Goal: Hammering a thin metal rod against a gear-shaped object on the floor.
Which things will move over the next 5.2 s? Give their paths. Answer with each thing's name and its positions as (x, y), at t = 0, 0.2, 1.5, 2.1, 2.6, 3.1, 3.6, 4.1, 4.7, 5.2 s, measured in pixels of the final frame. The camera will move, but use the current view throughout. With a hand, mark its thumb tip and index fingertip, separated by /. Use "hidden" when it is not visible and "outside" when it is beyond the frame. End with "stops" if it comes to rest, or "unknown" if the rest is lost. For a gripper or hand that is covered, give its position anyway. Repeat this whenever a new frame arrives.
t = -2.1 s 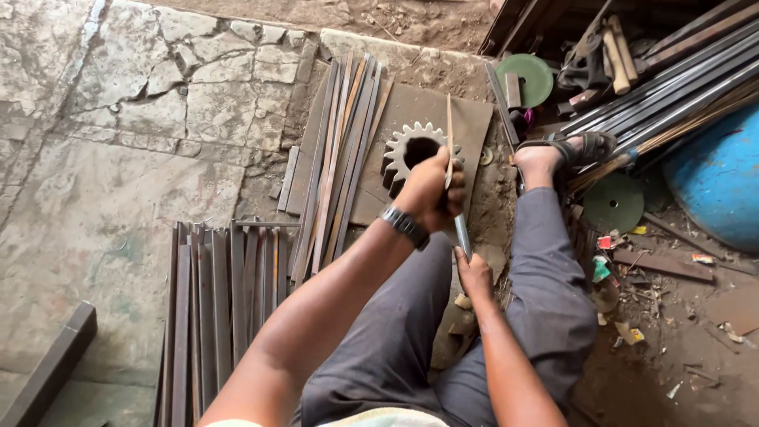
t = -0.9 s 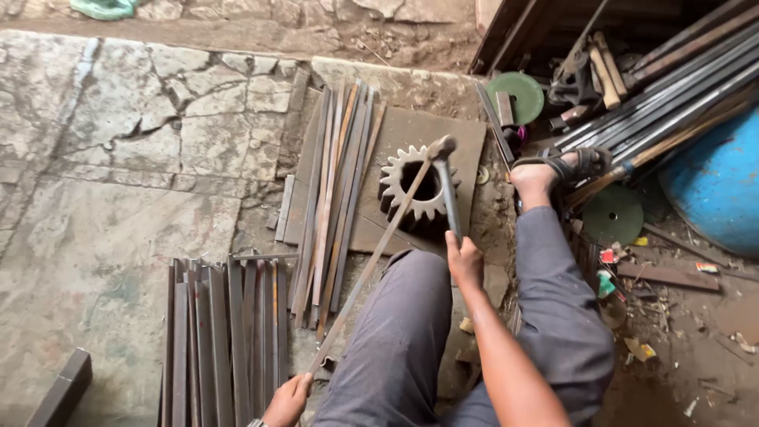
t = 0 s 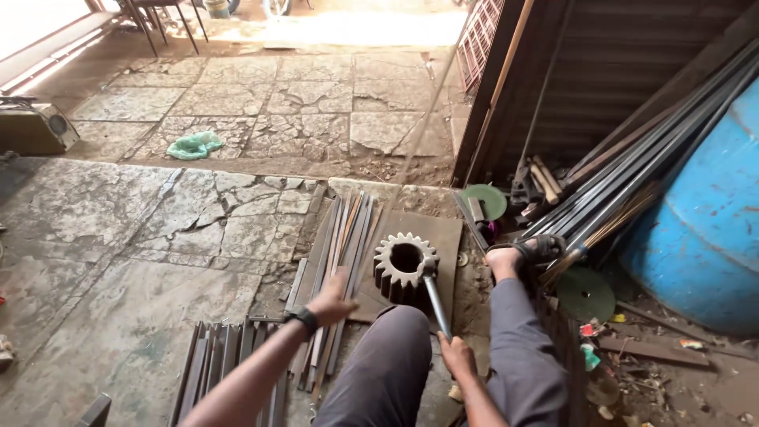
metal-handled hammer: (439, 312) (436, 313) (435, 325) (437, 297) (440, 312) (438, 322) (437, 323) (437, 321) (445, 274) (451, 241)
thin flat metal rod: (406, 166) (364, 237) (392, 275) (382, 307) (375, 310) (408, 250) (408, 245) (404, 246) (367, 335) (371, 350)
left hand: (360, 297)/(350, 273) (340, 258)/(362, 281) (390, 284)/(395, 297) (338, 377)/(335, 394) (338, 369)/(338, 375) (410, 250)/(417, 252) (400, 242)/(419, 248) (398, 250)/(418, 257) outside outside
right hand: (440, 333)/(450, 346) (437, 332)/(446, 345) (435, 346)/(442, 367) (435, 322)/(440, 338) (439, 336)/(448, 356) (434, 340)/(443, 360) (433, 340)/(442, 360) (433, 338)/(441, 358) (443, 301)/(443, 317) (452, 256)/(451, 273)

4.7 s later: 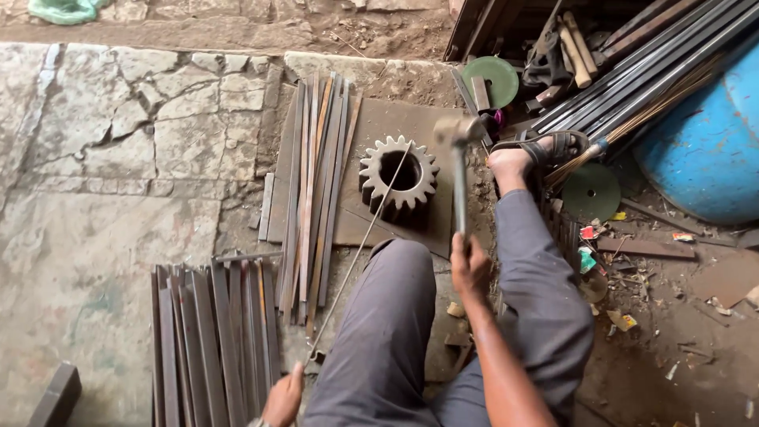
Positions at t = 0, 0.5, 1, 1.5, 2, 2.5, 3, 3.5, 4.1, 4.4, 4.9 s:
metal-handled hammer: (460, 199) (462, 146) (447, 151) (436, 176) (446, 240) (455, 257) (455, 257) (455, 257) (446, 269) (452, 250) (470, 179)
thin flat metal rod: (358, 254) (364, 265) (367, 262) (365, 265) (356, 246) (633, 196) hidden hidden hidden hidden hidden
thin flat rusty metal rod: hidden hidden hidden hidden hidden hidden hidden (296, 190) (296, 170) (330, 180) (353, 258)
left hand: (298, 362)/(300, 384) (304, 373)/(305, 375) (310, 367)/(311, 378) (310, 368)/(316, 395) (315, 354)/(307, 363) (537, 339)/(529, 289) (304, 284)/(286, 283) (299, 286)/(284, 274) (302, 238)/(307, 251) (298, 273)/(305, 290) (294, 364)/(293, 391)
right hand: (458, 234)/(455, 248) (461, 164)/(459, 185) (447, 185)/(449, 202) (441, 191)/(448, 205) (445, 259)/(447, 279) (602, 271)/(565, 235) (579, 389)/(579, 383) (576, 302)/(588, 298) (430, 299)/(433, 301) (445, 257)/(442, 265) (458, 214)/(479, 193)

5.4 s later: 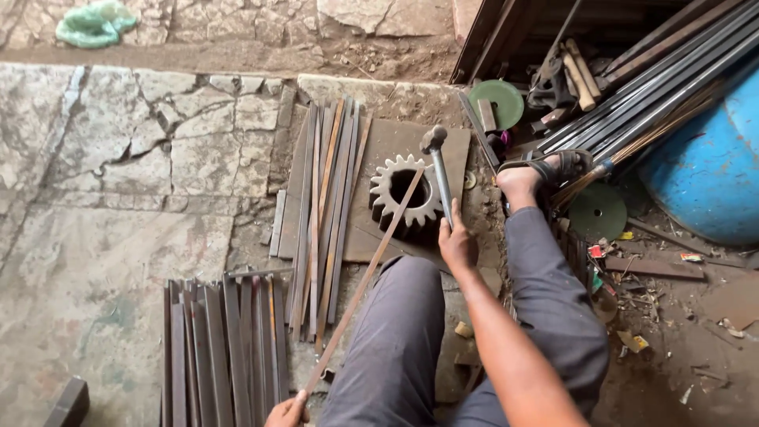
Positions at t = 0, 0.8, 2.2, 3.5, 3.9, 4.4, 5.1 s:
metal-handled hammer: (444, 190) (450, 246) (433, 207) (453, 242) (453, 242) (451, 236) (427, 212)
thin flat rusty metal rod: (362, 282) (437, 169) (397, 193) (443, 160) (446, 153) (409, 193) (420, 148)
left hand: (305, 389)/(306, 414) (426, 187)/(453, 198) (353, 280)/(350, 297) (435, 176)/(467, 189) (444, 176)/(460, 174) (384, 252)/(395, 264) (391, 218)/(391, 230)
right hand: (442, 219)/(454, 200) (446, 263)/(457, 241) (440, 235)/(446, 222) (452, 256)/(457, 248) (452, 256)/(457, 249) (453, 261)/(456, 256) (437, 236)/(446, 222)

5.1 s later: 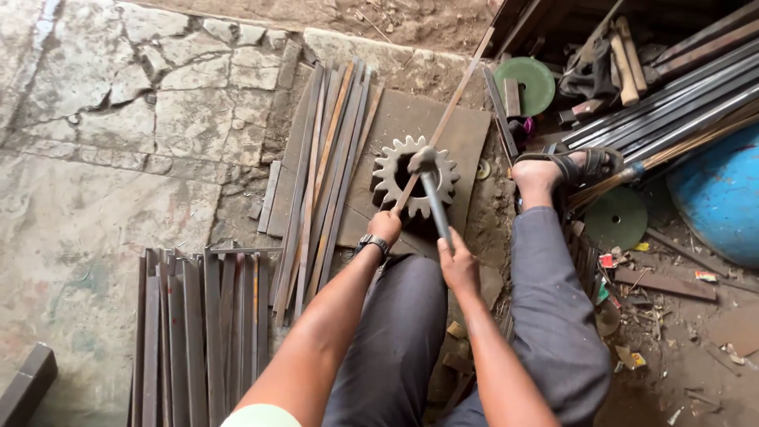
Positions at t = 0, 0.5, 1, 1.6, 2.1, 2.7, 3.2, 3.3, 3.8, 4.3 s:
metal-handled hammer: (438, 211) (464, 229) (463, 236) (465, 225) (459, 196) (465, 231) (468, 251) (468, 252) (471, 254) (471, 242)
thin flat rusty metal rod: (438, 133) (440, 167) (459, 136) (395, 214) (376, 262) (410, 223) (480, 181) (482, 182) (482, 180) (498, 182)
left hand: (396, 207)/(394, 219) (432, 191)/(439, 216) (454, 140)/(470, 163) (331, 310)/(330, 336) (312, 364)/(312, 378) (375, 301)/(374, 321) (486, 195)/(493, 204) (479, 190)/(495, 203) (470, 191)/(515, 198) (491, 195)/(511, 200)
right hand: (445, 238)/(456, 222) (460, 260)/(470, 247) (458, 258)/(468, 245) (466, 262)/(479, 245) (461, 231)/(470, 214) (468, 260)/(472, 251) stops

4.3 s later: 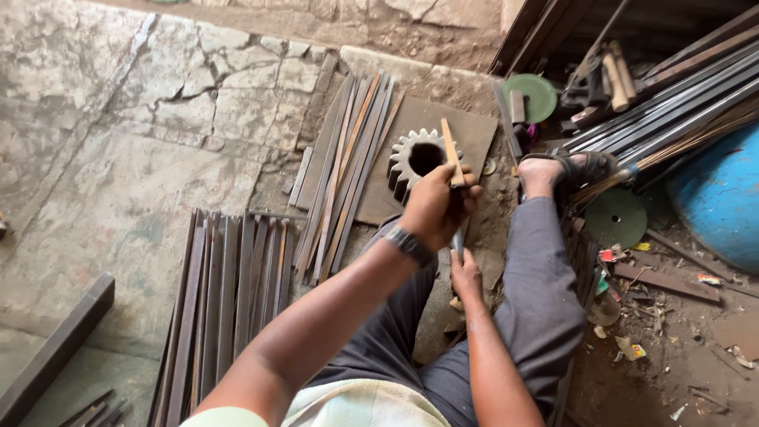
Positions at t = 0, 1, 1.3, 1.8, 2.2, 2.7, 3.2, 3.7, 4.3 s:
metal-handled hammer: (459, 240) (451, 227) (449, 233) (447, 239) (455, 236) (449, 201) (459, 230) (452, 237) (459, 226)
thin flat rusty metal rod: (452, 153) (385, 181) (417, 185) (426, 169) (391, 203) (376, 243) (392, 217) (442, 155) (379, 216)
left hand: (447, 163)/(464, 168) (368, 212)/(378, 225) (420, 183)/(430, 190) (416, 165)/(436, 171) (344, 260)/(348, 286) (320, 317)/(317, 339) (372, 249)/(366, 267) (431, 160)/(447, 170) (321, 298)/(319, 309)
right hand: (452, 250)/(457, 248) (449, 254)/(455, 248) (448, 258)/(450, 255) (444, 261)/(448, 257) (454, 262)/(464, 255) (449, 224)/(461, 210) (458, 254)/(461, 256) (448, 253)/(453, 259) (454, 250)/(464, 243)

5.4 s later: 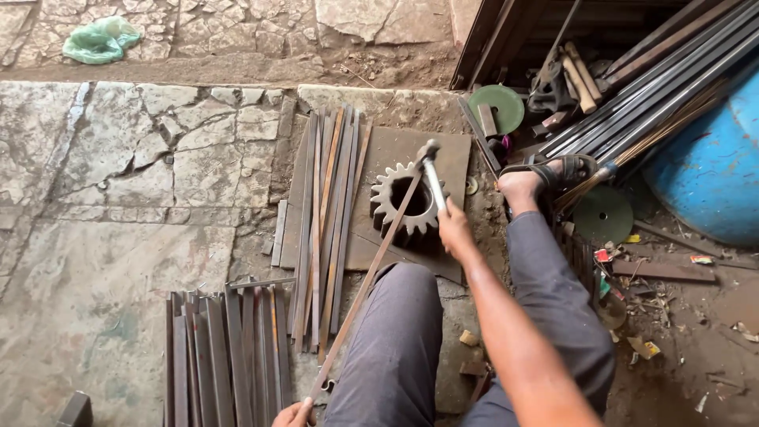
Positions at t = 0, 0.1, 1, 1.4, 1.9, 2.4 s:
metal-handled hammer: (438, 192) (443, 181) (467, 274) (488, 295) stops
thin flat rusty metal rod: (365, 287) (368, 287) (406, 210) outside (704, 361) hidden
left hand: (311, 396)/(311, 418) (313, 397)/(313, 419) (341, 339)/(335, 346) outside/(595, 389) outside (484, 401)/(484, 374)
right hand: (442, 208)/(453, 192) (444, 204)/(452, 189) (455, 291)/(466, 279) (609, 350)/(591, 314) (660, 426)/(629, 404) outside

